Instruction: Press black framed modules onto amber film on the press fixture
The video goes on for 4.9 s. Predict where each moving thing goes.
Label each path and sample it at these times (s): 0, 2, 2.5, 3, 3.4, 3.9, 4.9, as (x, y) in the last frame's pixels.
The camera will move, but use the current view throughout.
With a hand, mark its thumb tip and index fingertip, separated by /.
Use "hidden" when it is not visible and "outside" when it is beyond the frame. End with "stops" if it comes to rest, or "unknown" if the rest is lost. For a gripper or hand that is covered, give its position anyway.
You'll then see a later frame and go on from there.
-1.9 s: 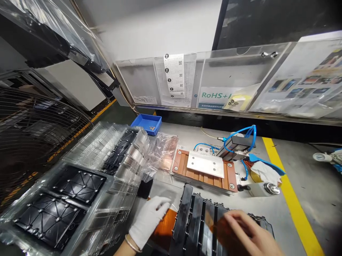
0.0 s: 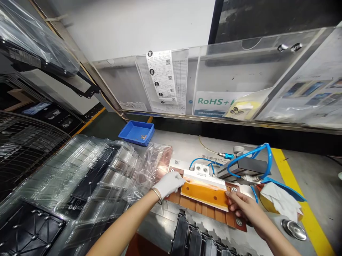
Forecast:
black framed module: hidden (200, 229) (205, 205) (205, 195) (206, 195) (204, 192) outside
left hand: (185, 181)/(181, 184) (203, 238)/(198, 220) (200, 216)/(204, 217) (208, 213)/(211, 204) (212, 214)/(207, 188) (174, 195)/(170, 181) (161, 230)/(164, 221)

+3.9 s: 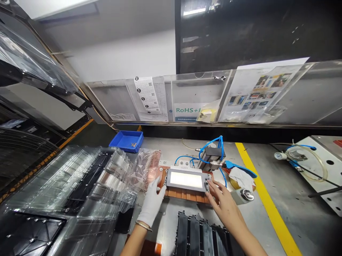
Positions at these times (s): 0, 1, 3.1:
black framed module: (185, 179) (189, 225) (188, 242)
left hand: (163, 185)/(159, 177) (153, 210)/(155, 207) unknown
right hand: (208, 193)/(207, 183) (226, 238)/(216, 226) (210, 253)/(204, 234)

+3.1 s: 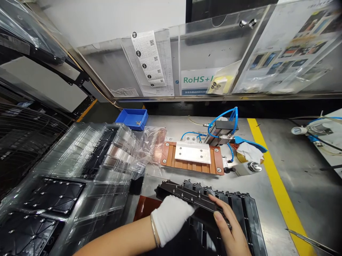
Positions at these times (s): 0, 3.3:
black framed module: (193, 203) (174, 198)
white wiping cloth: (250, 153) (187, 232)
right hand: (214, 211)/(209, 197) (186, 241)/(172, 234)

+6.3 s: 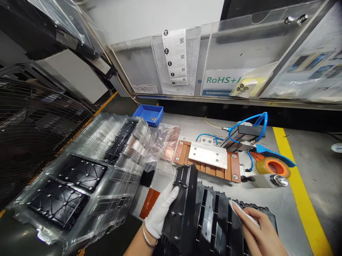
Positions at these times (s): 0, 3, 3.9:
clear backing sheet with amber films: (153, 194) (158, 200) (172, 209)
black framed module: (181, 210) (106, 138) (106, 138)
left hand: (179, 188)/(183, 175) (156, 216)/(160, 202) (174, 225)/(176, 222)
right hand: (244, 225)/(233, 202) (172, 186)/(169, 176) (164, 220)/(163, 207)

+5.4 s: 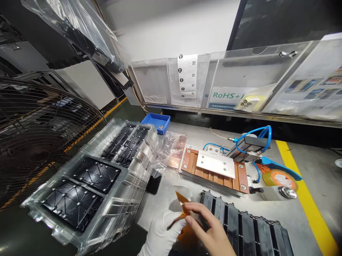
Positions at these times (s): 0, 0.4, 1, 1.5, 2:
amber film strip: (184, 210) (198, 223) (251, 189) (210, 217) (218, 186)
left hand: (184, 219)/(186, 218) (187, 221)/(189, 223) (165, 211)/(162, 216) (204, 206)/(204, 211) (197, 171)/(194, 176)
right hand: (188, 218)/(184, 210) (202, 205)/(198, 207) (262, 188)/(260, 188) (206, 199)/(206, 206) (245, 187)/(240, 198)

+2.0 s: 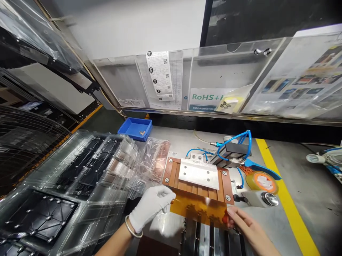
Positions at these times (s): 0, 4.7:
left hand: (175, 195)/(173, 201) (202, 192)/(204, 181)
right hand: (229, 208)/(225, 219) (242, 219)/(236, 207)

